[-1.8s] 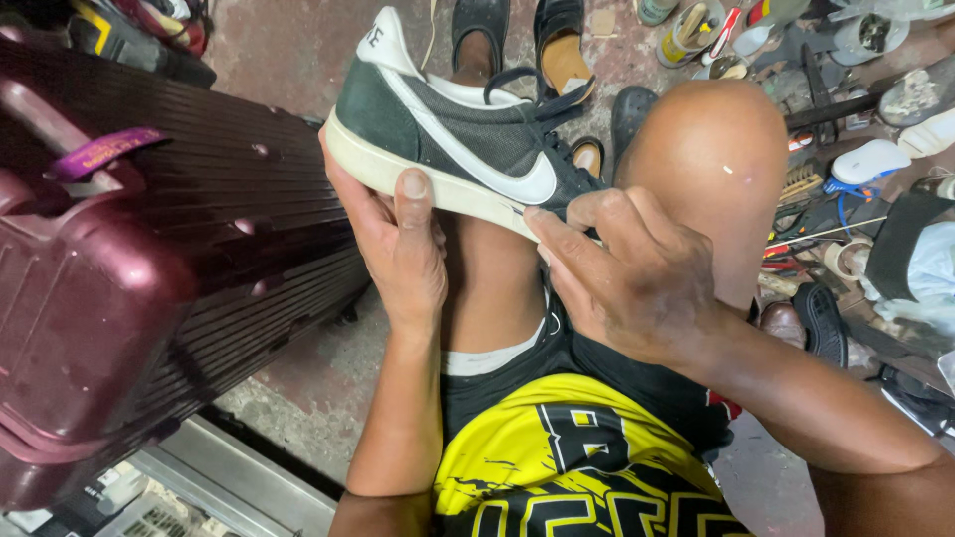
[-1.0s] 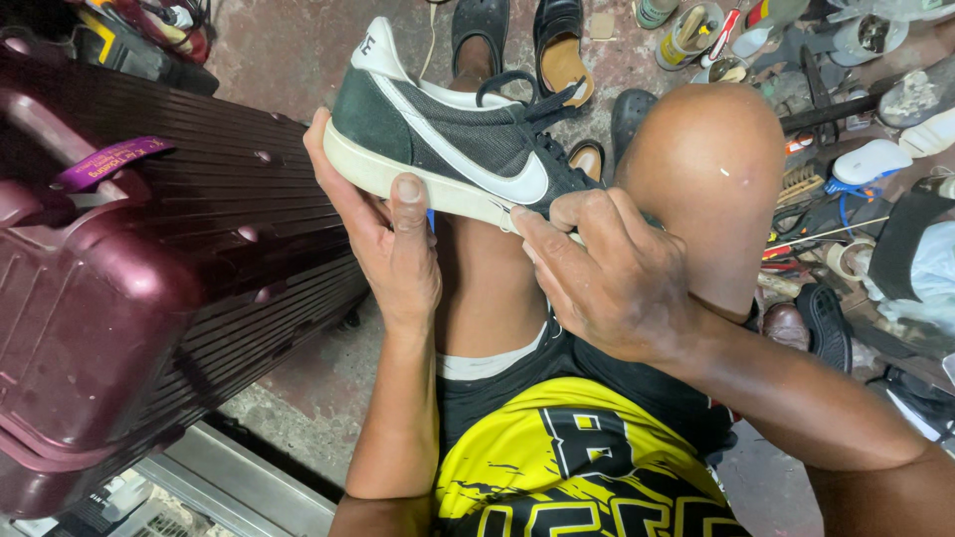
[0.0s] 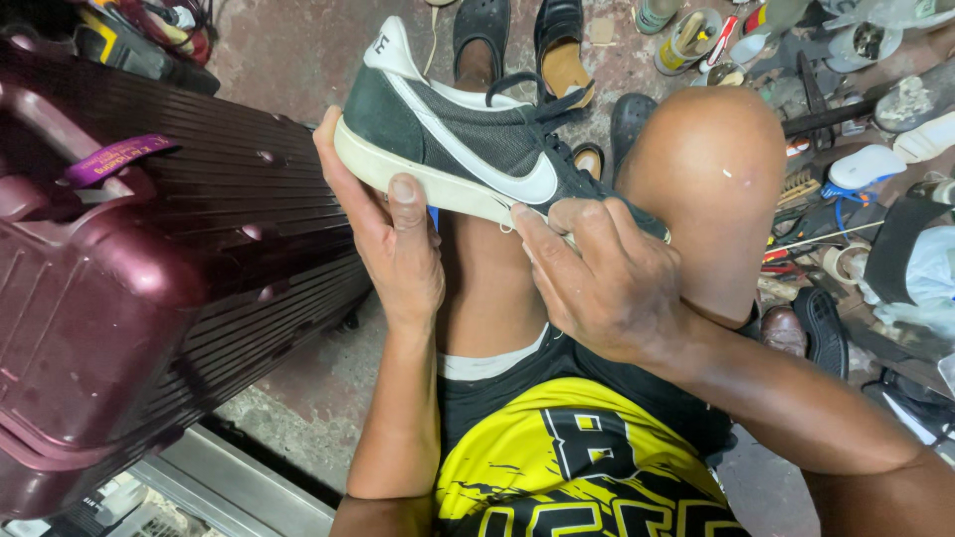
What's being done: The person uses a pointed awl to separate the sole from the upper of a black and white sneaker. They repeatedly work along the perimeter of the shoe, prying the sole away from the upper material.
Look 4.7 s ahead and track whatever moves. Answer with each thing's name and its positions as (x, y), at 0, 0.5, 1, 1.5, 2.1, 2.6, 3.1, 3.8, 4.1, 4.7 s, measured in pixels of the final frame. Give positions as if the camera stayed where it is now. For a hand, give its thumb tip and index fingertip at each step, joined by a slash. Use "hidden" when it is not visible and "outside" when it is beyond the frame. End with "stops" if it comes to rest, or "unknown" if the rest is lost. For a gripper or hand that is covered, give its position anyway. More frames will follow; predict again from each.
black and white sneaker: (489, 160) (489, 159) (486, 173) (516, 186) (600, 284) (617, 313) (612, 306) (599, 322) (594, 310) (598, 296)
wooden-handled awl: (516, 210) (543, 224) (693, 240) (729, 202) (778, 99) (591, 148) (579, 146) (648, 193) (677, 341) (648, 303)
left hand: (401, 182)/(340, 122) (402, 181)/(338, 123) (369, 173)/(337, 121) (396, 209)/(361, 167) (534, 399)/(496, 320) (489, 234)/(463, 178) (499, 106)/(513, 107) (550, 202)/(595, 179) (571, 174)/(594, 192) (578, 159)/(603, 184)
right hand: (541, 249)/(518, 205) (555, 253)/(545, 211) (688, 252)/(686, 220) (730, 207)/(719, 177) (734, 108)/(722, 101) (577, 182)/(582, 153) (564, 177)/(562, 150) (664, 212)/(620, 181) (667, 330)/(677, 293) (644, 326)/(654, 286)

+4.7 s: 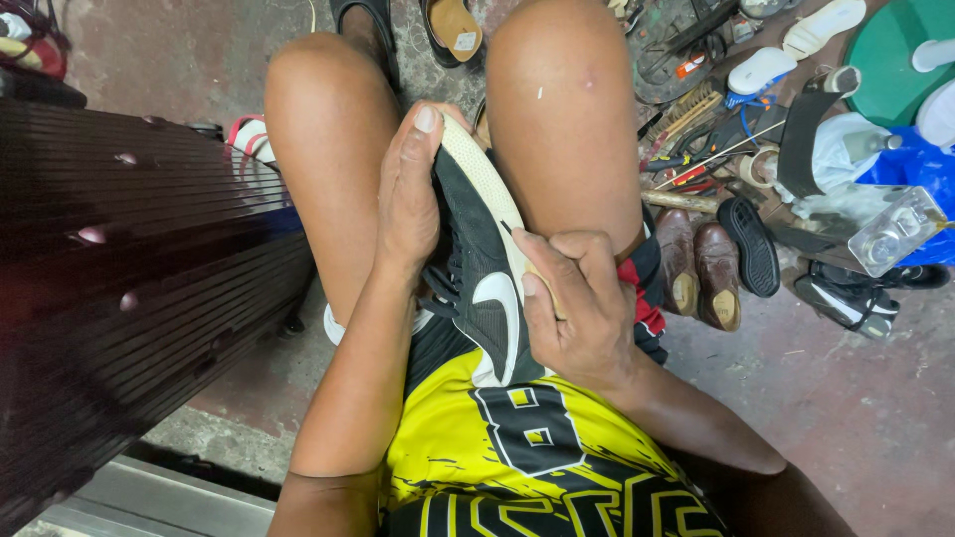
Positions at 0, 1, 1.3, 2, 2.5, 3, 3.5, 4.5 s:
black and white sneaker: (483, 254) (482, 231) (482, 230) (481, 229) (465, 239) (458, 240) (455, 243) (446, 240)
wooden-handled awl: (525, 251) (520, 229) (518, 227) (515, 222) (519, 259) (504, 253) (499, 251) (486, 246)
left hand: (420, 114)/(466, 136) (420, 104)/(465, 129) (421, 104)/(466, 129) (420, 105)/(466, 128) (416, 131)/(436, 129) (398, 142)/(425, 137) (395, 146)/(423, 138) (388, 151)/(418, 139)
right hand: (529, 275)/(524, 232) (529, 263)/(527, 217) (527, 258)/(527, 213) (524, 257)/(523, 208) (525, 273)/(523, 235) (516, 277)/(508, 235) (512, 276)/(502, 234) (502, 279)/(488, 229)

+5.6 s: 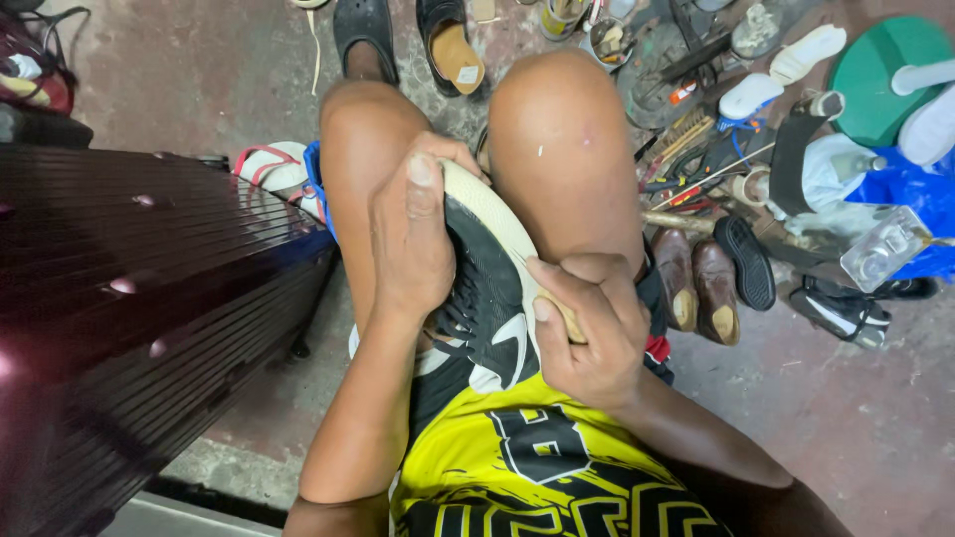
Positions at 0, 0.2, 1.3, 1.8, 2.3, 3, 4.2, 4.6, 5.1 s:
black and white sneaker: (489, 277) (505, 261) (496, 266) (493, 265) (489, 265) (526, 254) (528, 235) (526, 235) (528, 244)
wooden-handled awl: (554, 303) (564, 285) (537, 273) (532, 267) (526, 266) (591, 256) (579, 247) (577, 242) (583, 255)
left hand: (416, 155)/(468, 166) (445, 142)/(478, 167) (435, 155)/(478, 179) (433, 159)/(475, 179) (427, 158)/(474, 179) (508, 208)/(497, 131) (547, 235)/(499, 135) (548, 235)/(496, 136) (554, 239)/(506, 129)
right hand: (543, 294)/(539, 260) (554, 282)/(552, 247) (539, 289)/(535, 253) (533, 286)/(529, 250) (530, 287)/(523, 247) (581, 255)/(574, 218) (575, 246)/(576, 215) (572, 244)/(573, 211) (588, 261)/(573, 225)

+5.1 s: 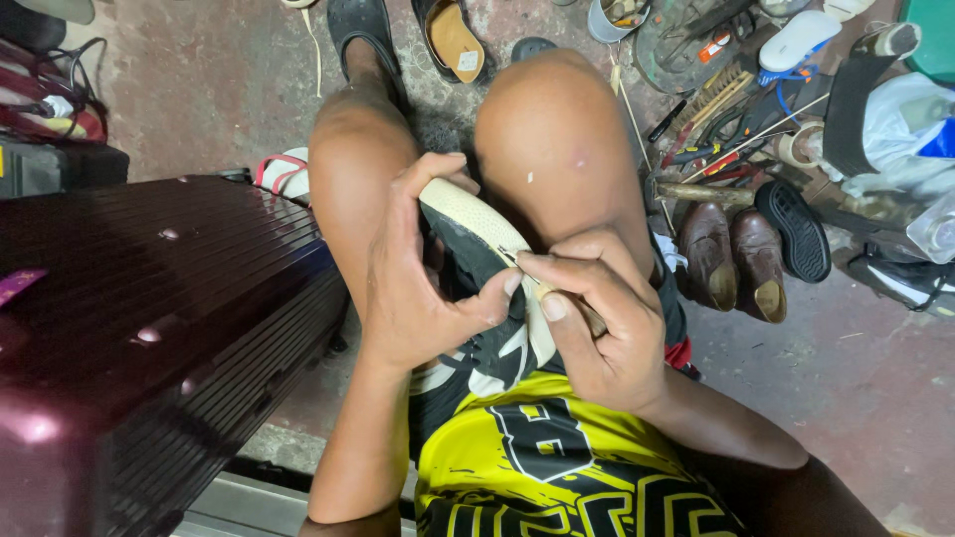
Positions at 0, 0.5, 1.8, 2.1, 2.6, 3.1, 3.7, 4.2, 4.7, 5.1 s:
black and white sneaker: (486, 280) (487, 280) (482, 263) (487, 285) (493, 284) (494, 276) (492, 275) (492, 284) (498, 289) (480, 308)
wooden-handled awl: (546, 288) (543, 302) (534, 277) (554, 288) (554, 288) (545, 278) (544, 272) (546, 259) (561, 258) (552, 289)
left hand: (517, 271)/(451, 163) (522, 275)/(461, 182) (511, 264)/(458, 159) (489, 251)/(478, 182) (489, 245)/(486, 185) (490, 241)/(487, 182) (490, 235)/(481, 177) (494, 238)/(482, 182) (497, 266)/(472, 192) (486, 296)/(450, 228)
right hand: (553, 293)/(534, 257) (538, 299)/(534, 265) (538, 279)/(530, 246) (561, 284)/(544, 254) (551, 284)/(542, 251) (546, 280)/(539, 251) (537, 273)/(540, 245) (537, 266)/(543, 239) (535, 275)/(563, 231) (514, 302)/(552, 255)

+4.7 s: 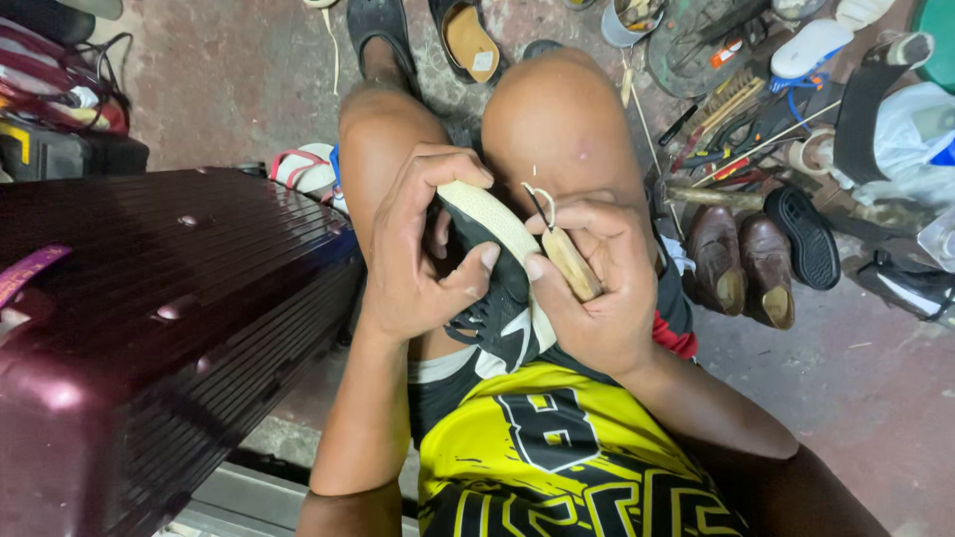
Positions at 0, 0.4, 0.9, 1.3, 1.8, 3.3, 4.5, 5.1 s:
black and white sneaker: (498, 276) (480, 294) (492, 297) (495, 299) (481, 275) (487, 280) (496, 263) (496, 267)
wooden-handled awl: (560, 246) (551, 277) (558, 280) (611, 249) (612, 245) (549, 287) (540, 256) (547, 270)
left hand: (497, 253)/(473, 181) (486, 281)/(452, 214) (490, 295)/(468, 211) (490, 269)/(483, 207) (444, 204)/(450, 145) (468, 242)/(475, 182) (513, 251)/(486, 172) (486, 236)/(490, 168)
right hand: (535, 263)/(561, 219) (515, 290)/(551, 242) (532, 290)/(553, 246) (624, 254)/(603, 207) (591, 252)/(594, 218) (547, 286)/(534, 253) (543, 273)/(533, 233) (548, 274)/(537, 237)

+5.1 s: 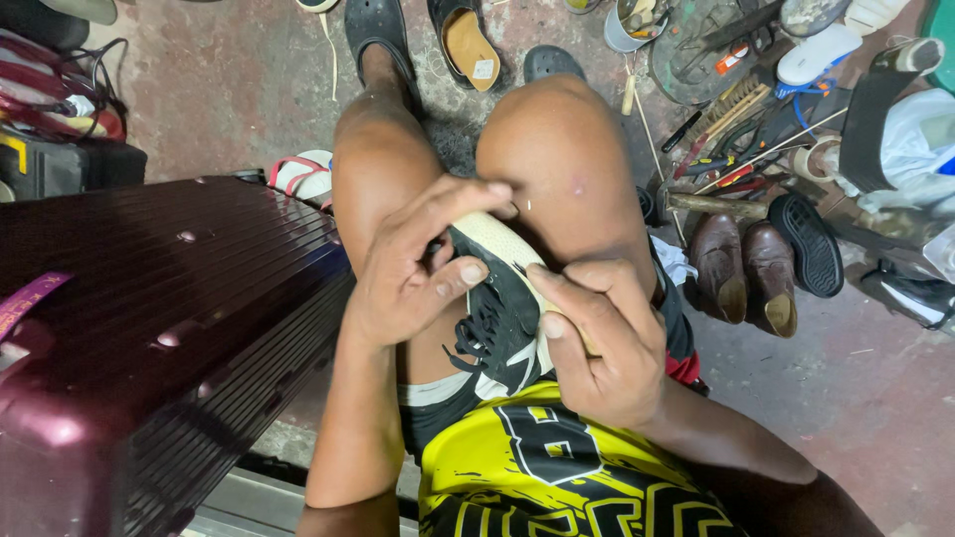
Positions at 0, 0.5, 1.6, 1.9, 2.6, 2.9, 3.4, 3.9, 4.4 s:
wooden-handled awl: (551, 303) (544, 300) (531, 283) (527, 280) (502, 258) (575, 281) (582, 311) (568, 312) (553, 296)
left hand: (489, 270)/(494, 199) (486, 263)/(494, 216) (488, 263)/(486, 209) (487, 264)/(486, 209) (500, 271)/(495, 217) (491, 281)/(492, 223) (511, 302)/(514, 239) (513, 285)/(517, 227) (510, 271)/(513, 216)
right hand: (552, 305)/(541, 270) (552, 307)/(540, 273) (539, 304)/(529, 269) (539, 305)/(527, 265) (536, 295)/(522, 256) (556, 289)/(561, 239) (561, 310)/(567, 273) (579, 317)/(566, 287) (571, 307)/(554, 272)

